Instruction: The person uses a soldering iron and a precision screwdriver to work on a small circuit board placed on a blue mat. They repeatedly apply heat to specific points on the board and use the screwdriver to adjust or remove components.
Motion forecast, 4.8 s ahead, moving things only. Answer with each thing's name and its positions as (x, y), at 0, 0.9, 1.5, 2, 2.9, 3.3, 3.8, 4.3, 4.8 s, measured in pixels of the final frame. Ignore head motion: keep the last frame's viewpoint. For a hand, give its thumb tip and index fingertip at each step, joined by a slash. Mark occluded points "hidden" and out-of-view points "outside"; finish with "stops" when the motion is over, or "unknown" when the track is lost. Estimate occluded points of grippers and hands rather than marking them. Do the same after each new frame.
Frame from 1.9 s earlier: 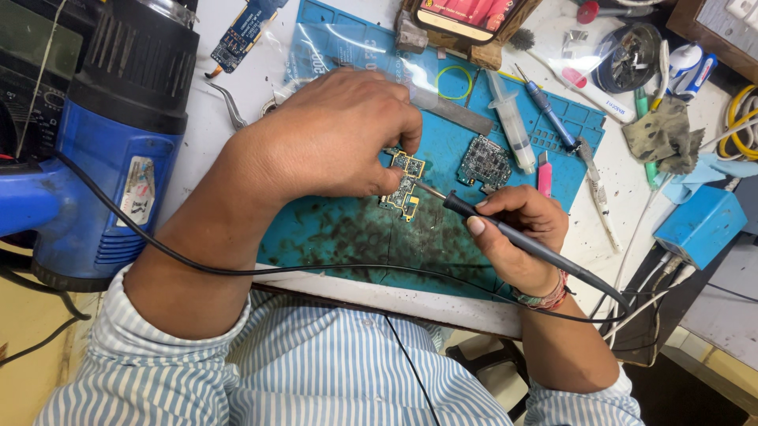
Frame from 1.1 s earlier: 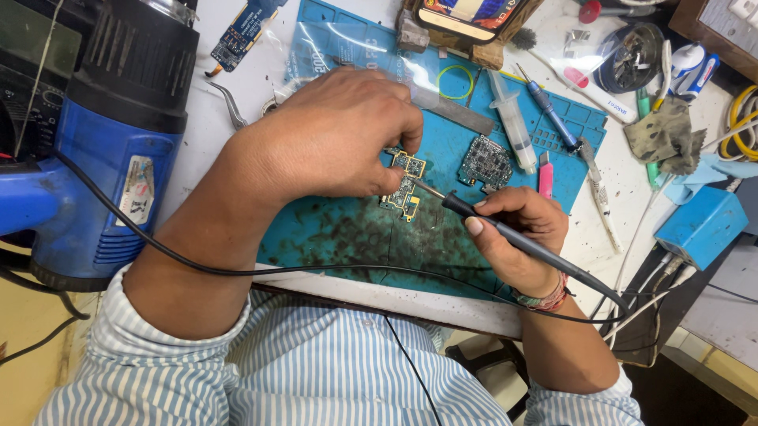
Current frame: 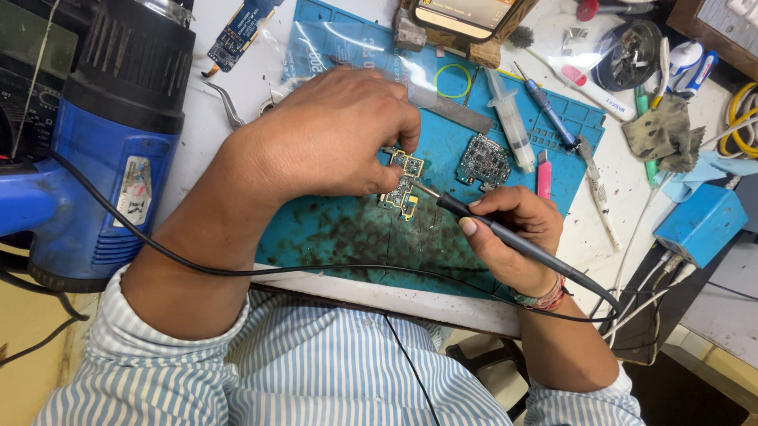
grey soldering iron: (510, 239) (511, 239) (511, 239) (510, 239) (510, 239) (513, 240) (533, 229) (534, 218) (531, 216)
small circuit board with gold frames: (402, 183) (402, 184) (401, 184) (401, 183) (400, 184) (402, 185) (403, 179) (410, 200) (400, 177)
left hand: (386, 175)/(393, 148) (387, 174)/(394, 148) (385, 175)/(394, 148) (386, 174)/(393, 148) (386, 174)/(394, 148) (386, 174)/(395, 148) (388, 167)/(397, 140) (404, 191)/(406, 169) (391, 215)/(386, 163)
right hand: (469, 222)/(480, 211) (469, 223)/(480, 213) (469, 223)/(479, 214) (467, 224)/(478, 213) (467, 224)/(478, 214) (469, 224)/(479, 214) (499, 209)/(506, 199) (506, 188)/(510, 181) (499, 187)/(501, 173)

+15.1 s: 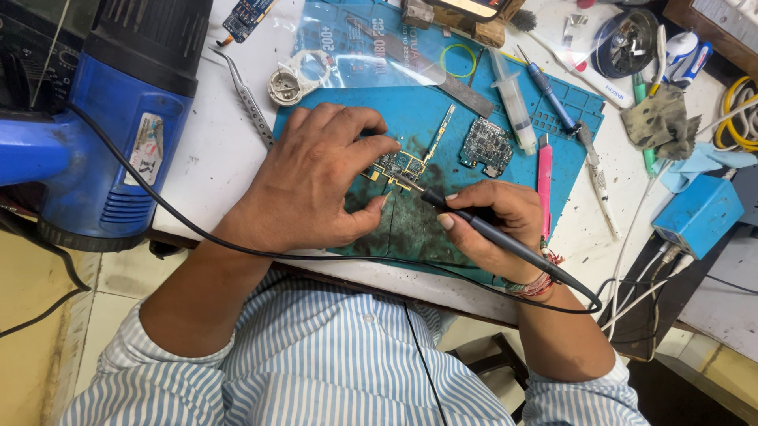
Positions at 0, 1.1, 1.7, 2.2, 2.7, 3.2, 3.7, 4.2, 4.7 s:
grey soldering iron: (493, 233) (496, 236) (498, 236) (514, 232) (514, 211) (537, 200) (530, 181) (528, 184) (516, 202)
small circuit board with gold frames: (396, 166) (394, 166) (392, 167) (390, 167) (385, 159) (391, 170) (391, 171) (388, 178) (393, 185)
left hand: (375, 207)/(388, 145) (374, 207)/(387, 145) (374, 207)/(387, 145) (379, 206)/(387, 142) (396, 198)/(373, 136) (377, 210)/(385, 153) (373, 210)/(385, 162) (379, 225)/(388, 166) (391, 224)/(388, 148)
right hand: (445, 219)/(455, 203) (447, 218)/(457, 205) (450, 218)/(461, 207) (474, 210)/(484, 201) (485, 187)/(493, 172) (516, 171)/(520, 152) (514, 155)/(517, 141) (510, 156)/(515, 144) (492, 172)/(501, 158)

